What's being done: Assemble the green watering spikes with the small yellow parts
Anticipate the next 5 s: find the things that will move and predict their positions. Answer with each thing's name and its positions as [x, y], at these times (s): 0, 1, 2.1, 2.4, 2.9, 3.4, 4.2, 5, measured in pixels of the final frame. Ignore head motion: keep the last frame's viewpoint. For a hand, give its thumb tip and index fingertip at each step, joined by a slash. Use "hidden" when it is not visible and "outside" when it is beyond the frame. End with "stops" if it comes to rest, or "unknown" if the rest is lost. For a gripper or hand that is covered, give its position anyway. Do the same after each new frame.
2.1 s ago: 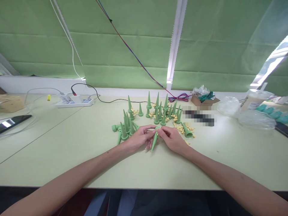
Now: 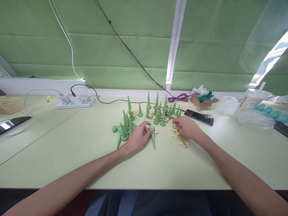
left hand: [154, 128]/[153, 127] [154, 129]/[153, 128] [154, 129]/[153, 129] [154, 129]/[153, 129] [154, 129]/[153, 129] [154, 128]/[153, 129] [155, 130]/[154, 131] [156, 134]/[156, 138]
right hand: [178, 124]/[174, 126] [178, 126]/[175, 127] [176, 129]/[176, 130] [178, 131]/[176, 131] [179, 128]/[175, 128] [165, 132]/[162, 134] [164, 134]/[168, 137] [159, 132]/[161, 137]

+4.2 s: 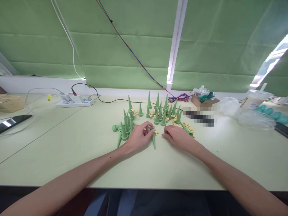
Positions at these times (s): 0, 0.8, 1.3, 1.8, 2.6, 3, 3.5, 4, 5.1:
left hand: [155, 130]/[155, 130] [156, 134]/[156, 138] [156, 132]/[156, 137] [154, 130]/[155, 134] [157, 136]/[158, 130] [156, 136]/[158, 130] [155, 134]/[156, 128] [154, 133]/[155, 127] [157, 135]/[157, 128]
right hand: [164, 133]/[168, 137] [160, 132]/[162, 137] [161, 131]/[161, 135] [162, 130]/[162, 133] [161, 130]/[161, 132] [162, 130]/[162, 133] [161, 130]/[162, 132] [163, 129]/[163, 132] [160, 132]/[159, 133]

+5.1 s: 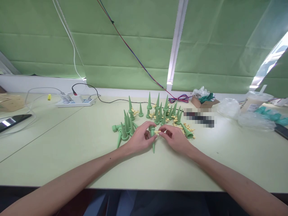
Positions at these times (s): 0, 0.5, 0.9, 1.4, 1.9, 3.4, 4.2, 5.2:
right hand: [160, 132]/[159, 133] [160, 133]/[159, 134] [160, 132]/[159, 135] [160, 132]/[163, 138] [160, 130]/[165, 139] [160, 131]/[165, 140] [159, 133]/[160, 135] [159, 133]/[159, 134]

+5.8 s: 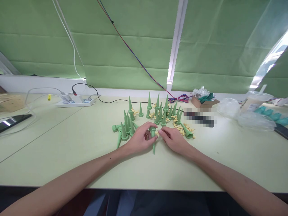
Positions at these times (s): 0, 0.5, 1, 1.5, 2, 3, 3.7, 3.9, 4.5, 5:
right hand: [160, 131]/[163, 139] [160, 132]/[164, 139] [159, 133]/[159, 134] [160, 131]/[166, 140] [159, 133]/[160, 136] [159, 133]/[160, 135] [160, 131]/[165, 139] [160, 131]/[163, 138] [159, 133]/[160, 136] [160, 131]/[164, 139]

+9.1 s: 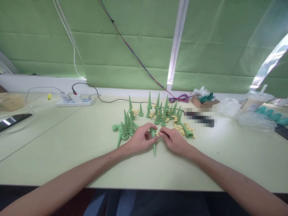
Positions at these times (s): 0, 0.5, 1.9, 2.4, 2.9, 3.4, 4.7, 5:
green watering spike: [154, 139] [154, 139] [154, 131] [156, 133] [158, 136] [159, 136] [159, 132] [153, 125]
small yellow valve body: [158, 134] [158, 135] [160, 132] [159, 130] hidden hidden [155, 130] [149, 123]
left hand: [159, 137]/[157, 131] [158, 137]/[158, 132] [157, 134]/[158, 132] [158, 132]/[155, 134] [159, 139]/[154, 140] [159, 140]/[156, 141] [158, 142]/[155, 147] [158, 143]/[155, 148]
right hand: [161, 133]/[161, 138] [161, 133]/[162, 139] [163, 128]/[166, 137] [162, 126]/[165, 133] [158, 134]/[158, 132] [159, 134]/[161, 135] [161, 129]/[162, 132] [154, 120]/[156, 124]

